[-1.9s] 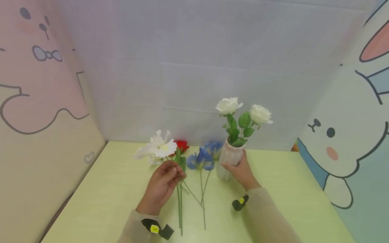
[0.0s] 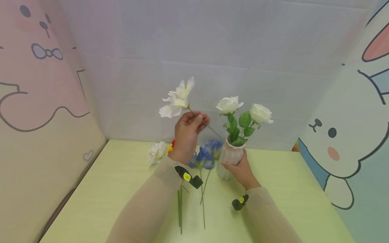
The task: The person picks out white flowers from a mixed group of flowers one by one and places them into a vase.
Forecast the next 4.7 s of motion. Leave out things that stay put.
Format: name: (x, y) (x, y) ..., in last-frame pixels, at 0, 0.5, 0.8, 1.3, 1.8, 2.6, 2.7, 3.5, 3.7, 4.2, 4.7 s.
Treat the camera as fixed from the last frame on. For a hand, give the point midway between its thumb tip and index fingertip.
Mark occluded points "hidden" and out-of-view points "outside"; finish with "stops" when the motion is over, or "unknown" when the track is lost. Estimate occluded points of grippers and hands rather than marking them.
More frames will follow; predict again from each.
white iris flower: (179, 100) (181, 97) (194, 97) (206, 103) (222, 110) (222, 115) (223, 116) (227, 125) (227, 125) (229, 126) (231, 128)
left hand: (200, 115) (203, 112) (212, 116) (222, 121) (230, 127) (229, 126) (229, 125) (228, 134) (230, 132) (227, 135) (224, 137)

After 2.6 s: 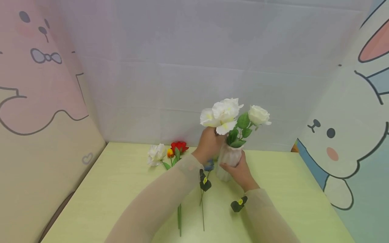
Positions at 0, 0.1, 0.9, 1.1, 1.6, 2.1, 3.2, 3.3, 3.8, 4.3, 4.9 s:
white iris flower: (220, 117) (221, 117) (226, 126) (226, 126) (228, 127) (230, 129) stops
left hand: (227, 128) (227, 127) (227, 135) (228, 133) (225, 137) (222, 139) (165, 161) (164, 163) (163, 170) (164, 174) (164, 173)

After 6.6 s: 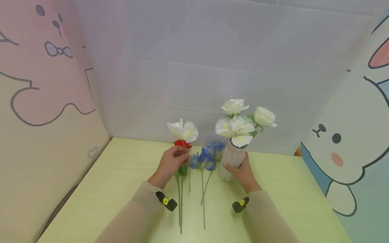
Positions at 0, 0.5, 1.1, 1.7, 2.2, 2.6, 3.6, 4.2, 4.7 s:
white iris flower: (183, 132) (199, 130) (198, 123) (197, 121) (204, 123) (220, 129) (237, 138) stops
left hand: (188, 154) (207, 150) (217, 138) (219, 132) (223, 130) (225, 134) (238, 140) (236, 145) (239, 141)

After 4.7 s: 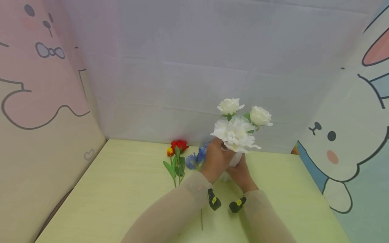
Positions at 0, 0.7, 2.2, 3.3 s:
left hand: (235, 141) (235, 143) (229, 147) (209, 150)

